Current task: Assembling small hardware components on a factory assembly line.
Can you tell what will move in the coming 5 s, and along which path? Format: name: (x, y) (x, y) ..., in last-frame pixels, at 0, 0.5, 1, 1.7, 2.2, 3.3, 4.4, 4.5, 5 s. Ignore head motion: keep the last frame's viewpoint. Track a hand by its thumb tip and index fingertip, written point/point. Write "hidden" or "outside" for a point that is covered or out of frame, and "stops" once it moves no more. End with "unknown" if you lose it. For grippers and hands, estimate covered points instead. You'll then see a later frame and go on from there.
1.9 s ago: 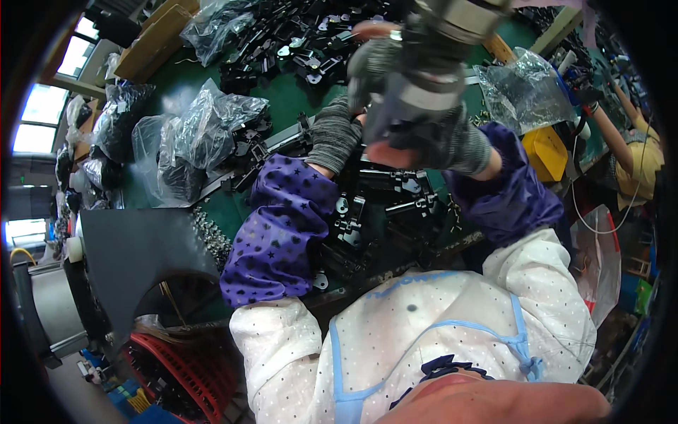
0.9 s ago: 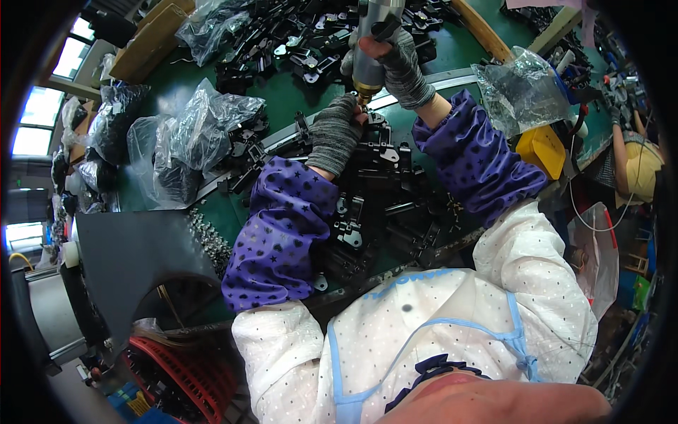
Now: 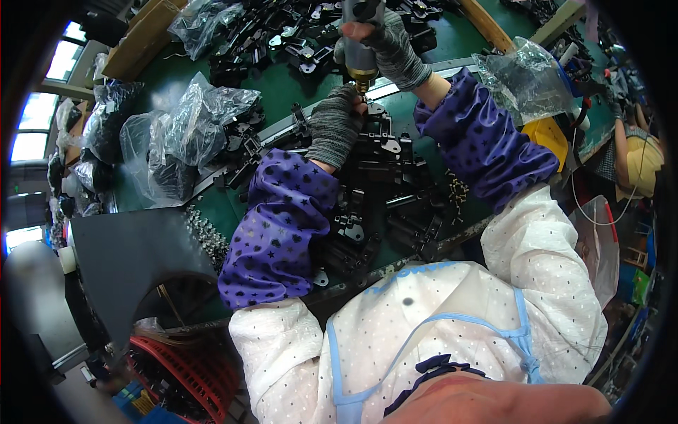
silver pneumatic screwdriver: (361, 26) (357, 26) (384, 7) (453, 35) (453, 35) (380, 32) (381, 55) (380, 54) (373, 55)
left hand: (362, 106)/(354, 100) (369, 108)/(360, 99) (362, 108)/(357, 99) (231, 186)/(226, 173) (291, 148)/(285, 134) (375, 144)/(371, 124) (382, 142)/(375, 127) stops
right hand: (364, 31)/(348, 4) (342, 32)/(336, 28) (366, 11)/outside (449, 142)/(446, 132) (421, 127)/(415, 120) (357, 49)/outside (366, 77)/(364, 65) (369, 74)/(362, 61) (371, 75)/(353, 60)

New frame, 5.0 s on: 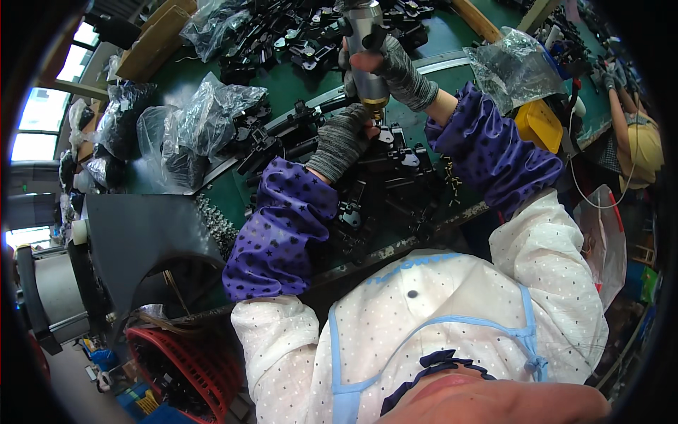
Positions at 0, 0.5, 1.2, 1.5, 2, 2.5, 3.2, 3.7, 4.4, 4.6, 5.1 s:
silver pneumatic screwdriver: (367, 51) (368, 29) (381, 51) (370, 48) (357, 49) (361, 43) (389, 70) (392, 69) (393, 75) (393, 73) (319, 23)
left hand: (375, 133)/(368, 119) (398, 54)/(392, 38) (375, 129)/(370, 122) (356, 78)/(337, 73) (353, 85)/(339, 81) (374, 131)/(365, 121) (399, 157)/(392, 146) (394, 161)/(394, 142) (402, 158)/(393, 149) (399, 156)/(393, 144) (238, 140)/(241, 133)
right hand: (358, 61)/(345, 52) (347, 81)/(353, 41) (356, 66)/(356, 50) (346, 77)/(349, 51) (348, 68)/(349, 46) (346, 58)/(346, 41) (384, 89)/(377, 72) (387, 89)/(380, 76) (383, 93)/(381, 84) (383, 94)/(372, 71) (445, 137)/(441, 113)

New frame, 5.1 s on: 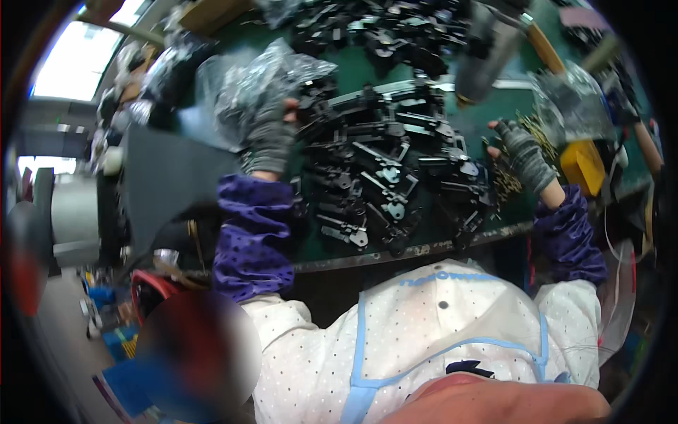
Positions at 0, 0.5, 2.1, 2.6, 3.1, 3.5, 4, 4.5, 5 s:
silver pneumatic screwdriver: (487, 51) (487, 51) (487, 51) (487, 51) (525, 125) (518, 125) (518, 135) (501, 125) (482, 65)
left hand: (291, 112)/(295, 105) (291, 110)/(292, 103) (456, 186)/(459, 178) (461, 185)/(463, 170) (472, 187)/(476, 174) (468, 188)/(470, 177) (468, 188)/(466, 180) (464, 187)/(464, 176) (450, 235)/(452, 208)
right hand: (491, 148)/(491, 124) (508, 144)/(509, 132) (476, 175)/(470, 173) (450, 86)/(481, 35) (518, 139)/(515, 98) (506, 148)/(502, 111) (492, 153)/(496, 115) (497, 146)/(484, 96) (494, 208)/(495, 203)

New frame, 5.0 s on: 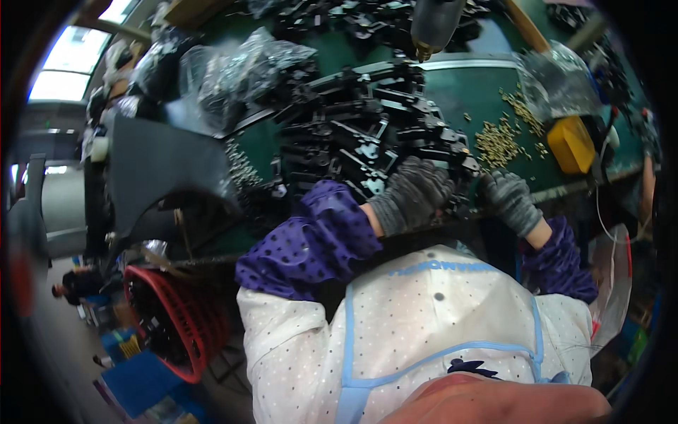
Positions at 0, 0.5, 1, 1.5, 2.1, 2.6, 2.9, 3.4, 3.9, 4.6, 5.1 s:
silver pneumatic screwdriver: (436, 16) (436, 16) (436, 16) (436, 16) (436, 16) (436, 16) (443, 59) (514, 159) (500, 158) (516, 43) (516, 43)
left hand: (441, 215)/(443, 187) (279, 101)/(280, 91) (288, 90)/(287, 81) (416, 141)/(428, 120) (449, 201)/(454, 190) (449, 206)/(454, 187) (455, 203)/(460, 189) (457, 205)/(457, 195) (456, 203)/(454, 196) (271, 96)/(273, 89) (281, 93)/(285, 84)
right hand: (487, 190)/(488, 185) (495, 180)/(494, 174) (492, 159)/(488, 153) (426, 139)/(425, 121) (472, 200)/(466, 194) (459, 137)/(468, 103) (435, 79)/(445, 35) (484, 180)/(487, 130) (469, 180)/(473, 135) (543, 130)/(544, 85) (537, 181)/(541, 169)

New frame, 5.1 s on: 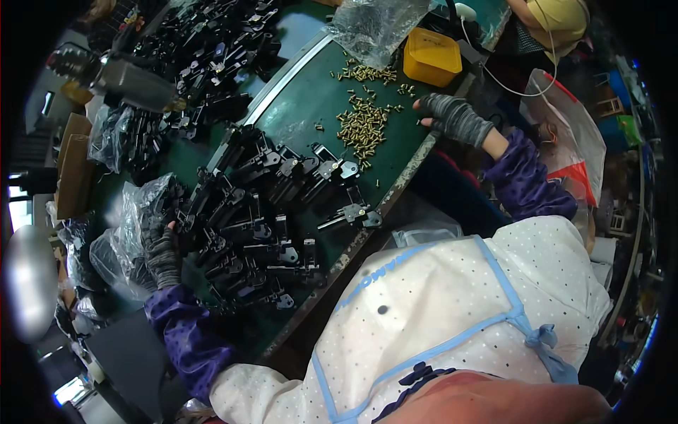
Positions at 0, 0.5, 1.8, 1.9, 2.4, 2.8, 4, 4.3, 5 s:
silver pneumatic screwdriver: (132, 85) (132, 85) (132, 85) (132, 85) (132, 85) (234, 58) (214, 105) (206, 104) (195, 109)
left hand: (175, 227)/(173, 218) (171, 224)/(168, 224) (255, 164)/(244, 155) (259, 166)/(249, 159) (261, 166)/(253, 157) (264, 165)/(253, 152) (264, 164)/(251, 160) stops
right hand: (425, 118)/(420, 104) (369, 96)/(367, 89) (267, 130)/(261, 130) (264, 142)/(262, 141) (262, 155)/(265, 151) (175, 120)/(163, 58) (186, 136)/(183, 123) (185, 137)/(184, 124) (177, 148)/(183, 120)

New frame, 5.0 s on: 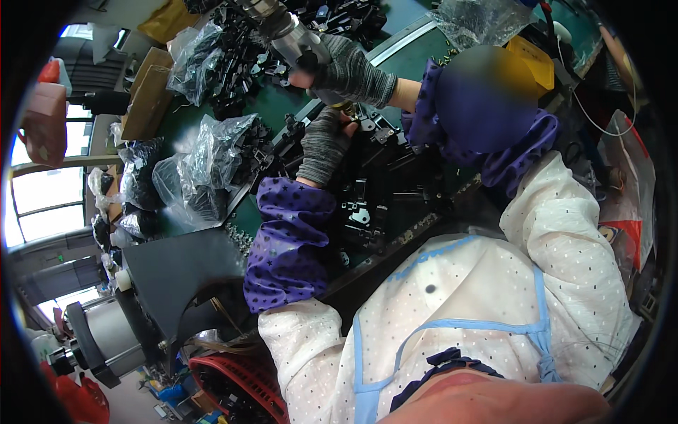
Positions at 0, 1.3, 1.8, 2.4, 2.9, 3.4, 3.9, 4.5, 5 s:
silver pneumatic screwdriver: (304, 55) (315, 41) stops
batch of black metal hinges: (390, 143) (346, 109) (325, 47) hidden hidden hidden hidden hidden hidden
second batch of black metal hinges: (355, 201) (355, 201) (355, 201) (325, 180) (374, 150) (394, 146) stops
left hand: (355, 126)/(345, 120) (325, 93)/(323, 82) (283, 48)/(278, 40) (348, 258)/(346, 196) (417, 210)/(398, 159) (248, 140)/(246, 135) (251, 128)/(245, 131) (336, 119)/(328, 115) (337, 124)/(326, 114)
right hand: (287, 81)/(294, 61) (380, 133)/(361, 118) (353, 53)/(333, 36) (302, 147)/(281, 117) (331, 143)/(301, 130) (446, 98)/(439, 79) (441, 111)/(438, 103) (354, 87)/(355, 85) (335, 107)/(334, 101)

